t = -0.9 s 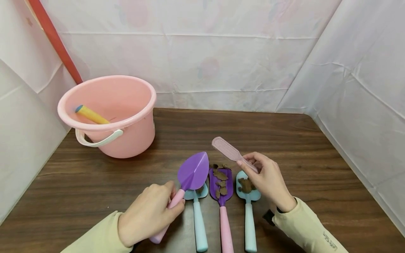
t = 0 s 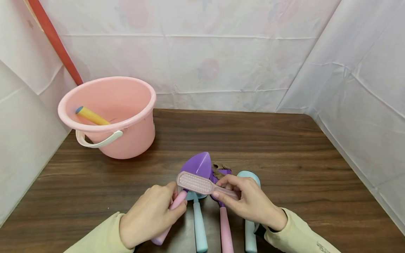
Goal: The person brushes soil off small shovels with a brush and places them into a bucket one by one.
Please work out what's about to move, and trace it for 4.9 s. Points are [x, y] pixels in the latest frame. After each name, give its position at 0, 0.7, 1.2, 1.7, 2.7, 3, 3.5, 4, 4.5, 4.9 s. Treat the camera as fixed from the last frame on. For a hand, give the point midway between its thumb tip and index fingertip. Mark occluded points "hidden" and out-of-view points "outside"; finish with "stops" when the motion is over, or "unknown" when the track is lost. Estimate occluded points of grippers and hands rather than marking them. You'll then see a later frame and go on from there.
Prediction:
purple pointed shovel with pink handle: [184, 193] [189, 191] [188, 192] [188, 193] [189, 194] [190, 192] [189, 194] [187, 194] [184, 188] [192, 182]
pink brush with white bristles: [208, 187] [214, 176] [224, 163] [230, 160] [211, 187] [214, 179] [223, 166] [230, 159] [235, 168] [222, 190]
right hand: [210, 195] [215, 184] [224, 172] [229, 168] [213, 196] [216, 189] [224, 175] [230, 168] [235, 176] [222, 192]

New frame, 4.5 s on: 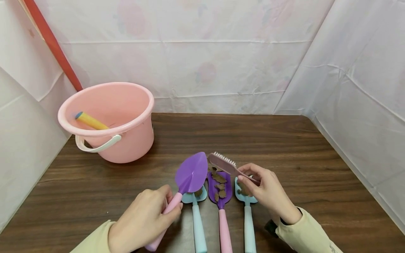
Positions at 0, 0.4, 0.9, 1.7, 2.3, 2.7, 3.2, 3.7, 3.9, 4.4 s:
purple pointed shovel with pink handle: [182, 190] [189, 184] [192, 185] [190, 192] [191, 195] [190, 196] [191, 189] [191, 191] [192, 192] [192, 197]
pink brush with white bristles: [233, 169] [220, 191] [217, 193] [228, 177] [235, 167] [236, 164] [216, 193] [217, 189] [219, 186] [229, 171]
left hand: [171, 208] [177, 202] [179, 203] [178, 210] [179, 214] [177, 215] [178, 208] [180, 210] [181, 211] [180, 216]
right hand: [233, 177] [220, 194] [215, 196] [225, 181] [235, 172] [236, 170] [216, 195] [216, 193] [218, 189] [229, 176]

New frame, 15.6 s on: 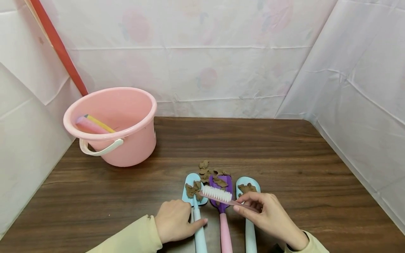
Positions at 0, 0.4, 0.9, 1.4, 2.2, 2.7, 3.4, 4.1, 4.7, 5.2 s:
pink brush with white bristles: [230, 200] [230, 201] [229, 201] [230, 200] [236, 189] [236, 179] [213, 193] [217, 184] [227, 171] [232, 165]
light blue triangular shovel: [197, 212] [192, 212] [189, 211] [185, 206] [177, 192] [181, 194] [185, 198] stops
left hand: [191, 223] [187, 222] [182, 220] [178, 212] [169, 202] [173, 204] [177, 206] [177, 210] stops
right hand: [231, 208] [230, 208] [230, 209] [231, 208] [238, 199] [240, 192] [214, 202] [217, 193] [226, 180] [231, 174]

